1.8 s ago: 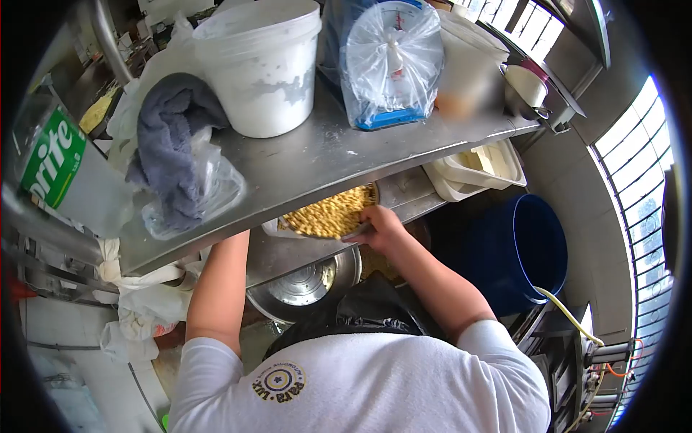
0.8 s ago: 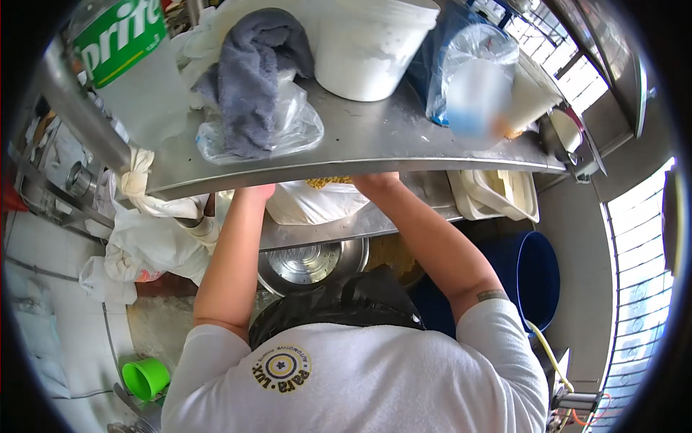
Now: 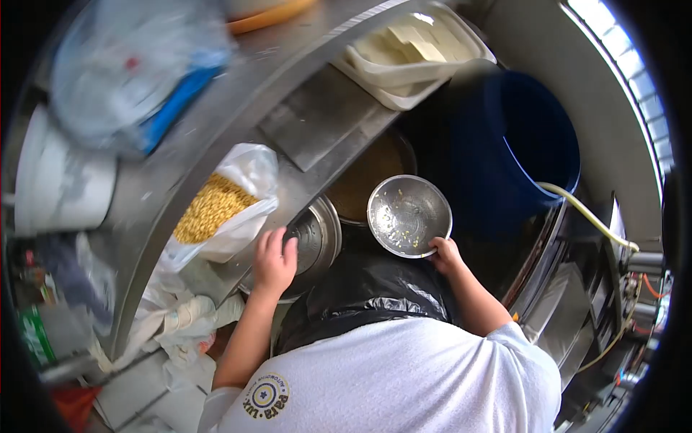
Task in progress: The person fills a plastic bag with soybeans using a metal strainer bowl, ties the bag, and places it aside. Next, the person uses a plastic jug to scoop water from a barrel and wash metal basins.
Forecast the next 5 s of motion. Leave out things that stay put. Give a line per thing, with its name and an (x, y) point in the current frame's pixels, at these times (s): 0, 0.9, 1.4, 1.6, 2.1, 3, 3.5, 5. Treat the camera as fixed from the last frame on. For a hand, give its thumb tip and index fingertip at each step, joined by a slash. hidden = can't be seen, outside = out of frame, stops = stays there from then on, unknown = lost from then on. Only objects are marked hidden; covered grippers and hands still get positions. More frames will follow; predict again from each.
metal strainer bowl: (409, 215) (368, 156) (355, 191) (346, 196) (370, 192) (329, 193) (219, 212) (230, 176)
plastic bag of soybeans: (220, 208) (220, 208) (220, 208) (220, 208) (220, 208) (249, 240) (223, 237) (221, 222)
left hand: (293, 243)/(282, 227) (315, 196)/(289, 164) (314, 198)/(287, 165) (311, 197)/(286, 166) (307, 192)/(284, 162) (176, 275)/(174, 264) (146, 269)/(145, 263) (145, 258)/(144, 257)
right hand: (431, 244)/(427, 237) (381, 154)/(383, 149) (372, 198)/(376, 191) (367, 211)/(366, 213) (394, 210)/(393, 203) (387, 196)/(372, 181) (224, 175)/(222, 165) (243, 146)/(238, 128)

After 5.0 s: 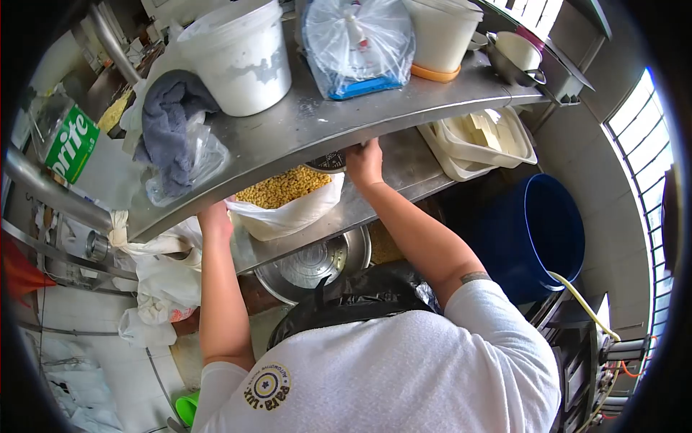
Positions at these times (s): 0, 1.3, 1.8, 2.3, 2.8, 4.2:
metal strainer bowl: (330, 161) (419, 237) (400, 221) (395, 249) (429, 246) (301, 182)
plastic bag of soybeans: (285, 199) (277, 185) (277, 185) (277, 185) (277, 185) (289, 205)
left hand: (220, 182)/(219, 181) (386, 220)/(384, 188) (386, 220)/(383, 189) (388, 220)/(383, 187) (379, 219)/(371, 198) (199, 179)/(206, 169)
right hand: (351, 145)/(353, 131) (434, 239)/(443, 239) (409, 228)/(418, 226) (413, 264)/(411, 265) (450, 265)/(449, 259) (312, 146)/(310, 133)

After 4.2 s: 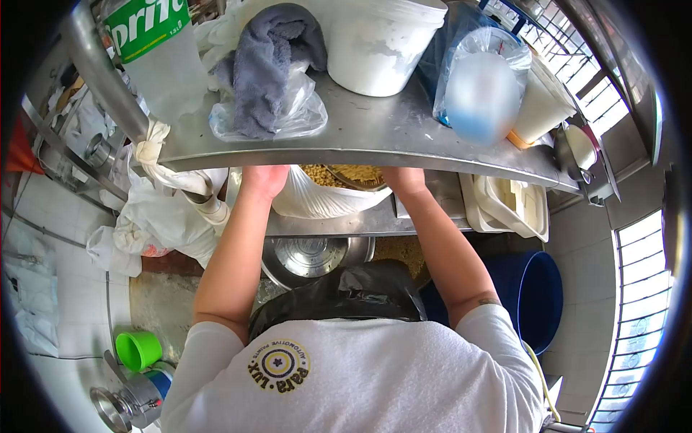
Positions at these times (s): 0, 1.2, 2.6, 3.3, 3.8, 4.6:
metal strainer bowl: (357, 176) (460, 216) (418, 258) (408, 264) stops
plastic bag of soybeans: (328, 192) (324, 179) (333, 189) (335, 189) (344, 201) (345, 201)
left hand: (263, 129)/(275, 122) (284, 146)/(294, 143) (289, 163)/(292, 160) (302, 156)/(302, 152) (347, 150)/(343, 138) (355, 182)/(350, 177)
right hand: (381, 148)/(383, 135) (450, 247)/(450, 240) (410, 254)/(412, 245) (398, 158)/(398, 151) (341, 150)/(344, 146) (370, 147)/(372, 139)

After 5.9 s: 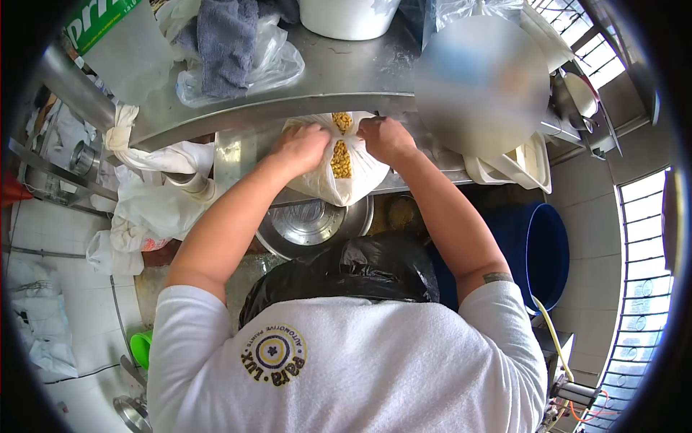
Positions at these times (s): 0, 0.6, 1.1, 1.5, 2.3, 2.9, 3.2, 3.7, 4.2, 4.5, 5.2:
plastic bag of soybeans: (337, 160) (336, 166) (336, 170) (334, 168) (332, 163) (403, 139) (407, 132) stops
left hand: (321, 142)/(322, 141) (350, 136)/(345, 133) (338, 139)/(342, 134) (337, 138)/(335, 138) (299, 208)/(294, 212) (237, 326)/(236, 329) (214, 339)/(215, 339) (173, 367)/(171, 365) (146, 372)/(153, 379) (105, 356)/(108, 358) (65, 347)/(63, 348)
right hand: (359, 136)/(361, 134) (351, 139)/(349, 147) (349, 138)/(350, 142) (352, 135)/(351, 139) (334, 147)/(335, 136) (415, 100)/(420, 85) (326, 119)/(329, 115) (163, 345)/(158, 339) (115, 330)/(114, 329) (90, 303)/(90, 298) (83, 307)/(85, 301)

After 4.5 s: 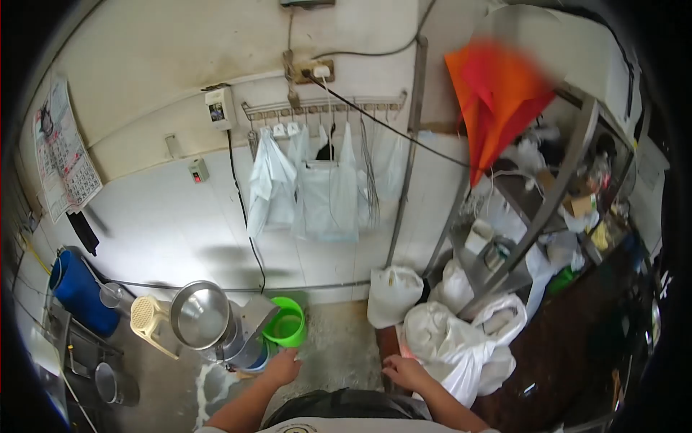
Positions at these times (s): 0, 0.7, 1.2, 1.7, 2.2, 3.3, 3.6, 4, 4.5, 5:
thin white plastic bag: (270, 184) (270, 181) (298, 284) outside hidden hidden hidden hidden hidden hidden
left hand: (301, 358)/(296, 357) (285, 215)/(283, 209) (363, 360)/(368, 358) (408, 427)/(407, 425) unknown
right hand: (385, 370)/(387, 363) (382, 366)/(388, 366) (389, 430)/(392, 432) outside unknown

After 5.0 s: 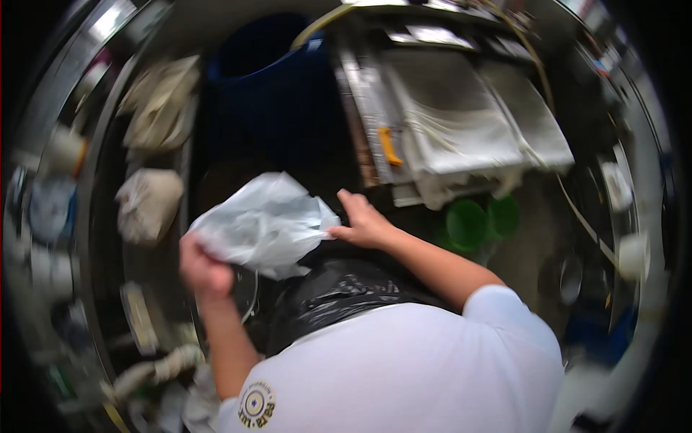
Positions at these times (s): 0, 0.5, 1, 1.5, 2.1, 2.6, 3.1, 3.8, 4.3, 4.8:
plastic bag of soybeans: (149, 205) (149, 205) (149, 205) (149, 205) (155, 215) (159, 289) (171, 288) (176, 291) (151, 295) (144, 262)
thin white plastic bag: (263, 225) (233, 244) (177, 269) (153, 308) (160, 307) (149, 336) (158, 338) (161, 326) (135, 305) (126, 272)
left hand: (195, 235)/(201, 234) (234, 276)/(232, 277) (195, 286)/(192, 280) (152, 340)/(157, 335) (169, 330)/(176, 334) (150, 327)/(154, 331) (133, 304)/(137, 308) (202, 303)/(205, 302) (160, 308)/(165, 299) (105, 283)/(111, 282)
right hand: (332, 233)/(343, 194) (265, 244)/(230, 192) (183, 233)/(187, 233) (129, 213)/(130, 210) (122, 209)/(116, 212) (125, 290)/(121, 287) (154, 305)/(149, 304) (143, 308)/(140, 304) (88, 278)/(90, 284) (120, 274)/(119, 273)

